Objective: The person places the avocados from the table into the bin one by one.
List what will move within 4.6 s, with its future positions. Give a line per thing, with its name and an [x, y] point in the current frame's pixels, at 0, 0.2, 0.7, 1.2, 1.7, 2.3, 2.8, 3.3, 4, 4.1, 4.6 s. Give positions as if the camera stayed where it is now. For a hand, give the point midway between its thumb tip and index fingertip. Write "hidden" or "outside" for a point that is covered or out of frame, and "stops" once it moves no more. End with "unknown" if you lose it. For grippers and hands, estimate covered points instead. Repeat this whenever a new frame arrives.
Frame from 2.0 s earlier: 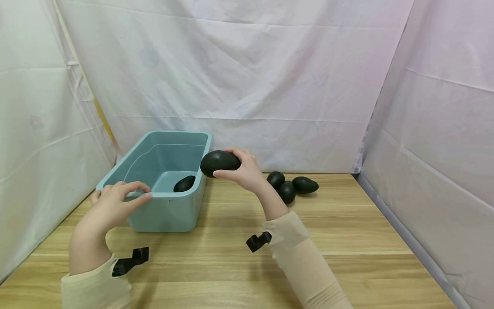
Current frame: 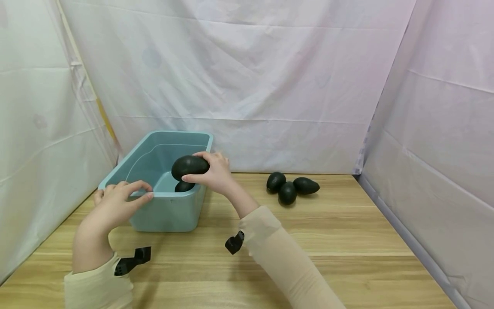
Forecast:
dark green avocado: [190, 168] [187, 169] [181, 172] [177, 174] [177, 177] hidden hidden hidden hidden hidden hidden
right hand: [186, 166] [184, 168] [178, 171] [176, 171] [176, 171] [179, 170] [184, 170] [193, 169] [206, 169] [209, 169] [221, 170]

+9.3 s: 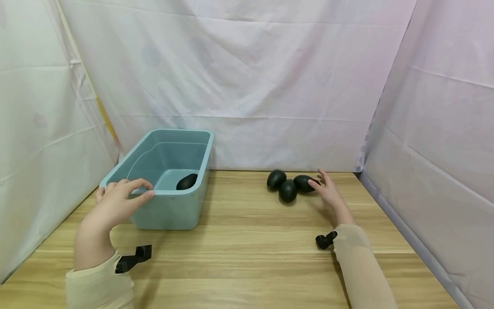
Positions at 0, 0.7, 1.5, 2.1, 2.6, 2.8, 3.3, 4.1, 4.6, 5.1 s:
right hand: [317, 174] [313, 177] [308, 180] [308, 181] [310, 182] [310, 182] [310, 180] [311, 179] [309, 176] [310, 174]

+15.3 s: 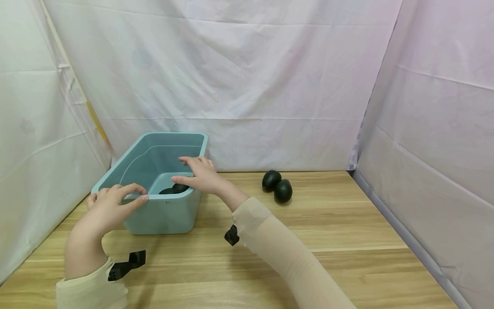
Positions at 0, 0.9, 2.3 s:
right hand: [174, 168] [176, 170] [196, 168]

